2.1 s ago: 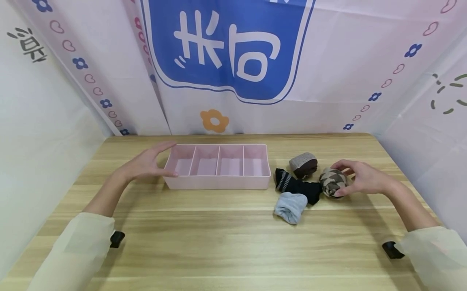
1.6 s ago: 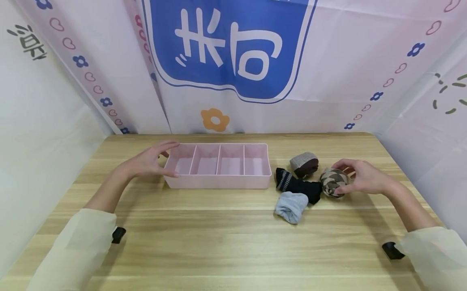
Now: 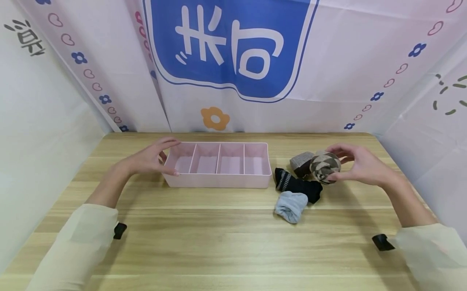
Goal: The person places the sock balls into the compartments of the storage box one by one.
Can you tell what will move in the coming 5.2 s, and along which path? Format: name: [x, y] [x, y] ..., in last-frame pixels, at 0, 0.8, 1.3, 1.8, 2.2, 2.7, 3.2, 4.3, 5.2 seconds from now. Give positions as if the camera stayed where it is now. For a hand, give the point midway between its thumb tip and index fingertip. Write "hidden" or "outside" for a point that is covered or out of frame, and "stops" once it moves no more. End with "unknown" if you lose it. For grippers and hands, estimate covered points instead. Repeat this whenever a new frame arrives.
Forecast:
argyle patterned sock ball: [325, 167] [294, 161] [269, 158] [259, 157] [253, 158] [241, 159] [231, 157] [201, 156] [180, 155]
right hand: [319, 165] [288, 157] [264, 155] [253, 154] [246, 154] [235, 157] [225, 155] [194, 153] [174, 153]

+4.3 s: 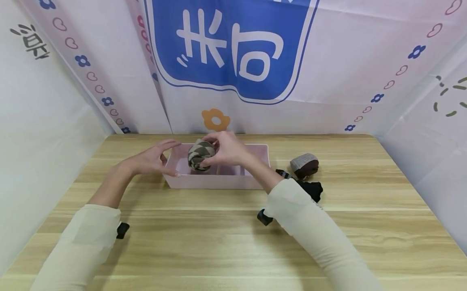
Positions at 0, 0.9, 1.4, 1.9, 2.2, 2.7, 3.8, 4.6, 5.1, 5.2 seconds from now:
argyle patterned sock ball: [201, 157] [181, 157] [178, 159] [179, 164] stops
right hand: [195, 154] [175, 154] [172, 158] [172, 164] [173, 164] [196, 158] [297, 156] [297, 162] [295, 160] [295, 159]

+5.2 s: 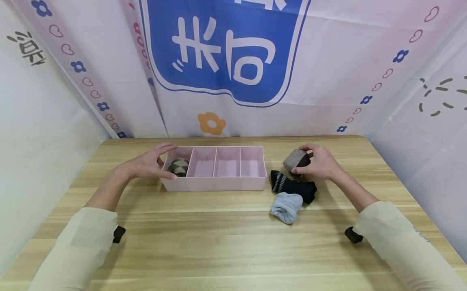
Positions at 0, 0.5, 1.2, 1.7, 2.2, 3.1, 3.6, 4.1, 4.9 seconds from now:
gray and brown sock ball: [297, 162] [295, 156] [278, 148] [255, 148] [240, 150] [210, 155] [201, 161] [202, 166] [204, 166]
right hand: [289, 159] [288, 153] [270, 146] [248, 145] [231, 148] [202, 154] [193, 160] [194, 166] [243, 154]

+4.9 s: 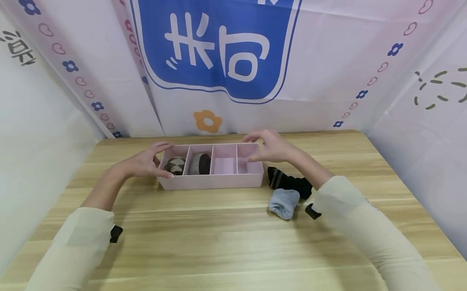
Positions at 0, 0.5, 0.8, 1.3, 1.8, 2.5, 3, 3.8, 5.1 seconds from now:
black sock bundle with striped cuff: [290, 184] [290, 184] [290, 184] [293, 184] [293, 183] [294, 179] [291, 169] [285, 158] [251, 153]
right hand: [239, 152] [264, 162] [277, 176] [282, 181] [285, 180] [286, 175] [285, 164] [280, 152] [246, 146]

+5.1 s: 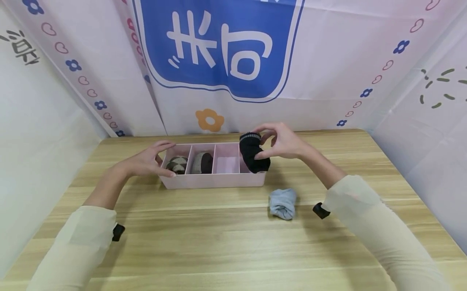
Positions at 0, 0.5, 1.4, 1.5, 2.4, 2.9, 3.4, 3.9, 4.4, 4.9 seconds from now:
black sock bundle with striped cuff: [253, 153] [243, 154] [227, 156] [226, 157] [225, 162] stops
right hand: [248, 145] [236, 147] [218, 151] [218, 152] [216, 161] [218, 159] [240, 156] [264, 161] [277, 178] [276, 200]

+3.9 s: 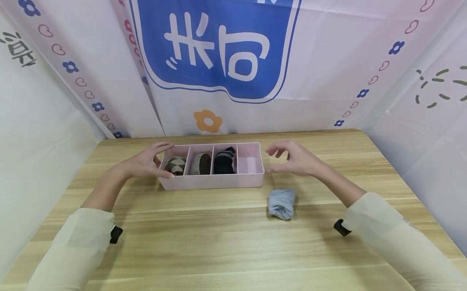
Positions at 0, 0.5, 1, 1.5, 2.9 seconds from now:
light blue sock ball: [281, 204] [281, 204] [282, 204] [282, 204] [273, 166]
right hand: [262, 161] [275, 178] [275, 200] [274, 203] [267, 163]

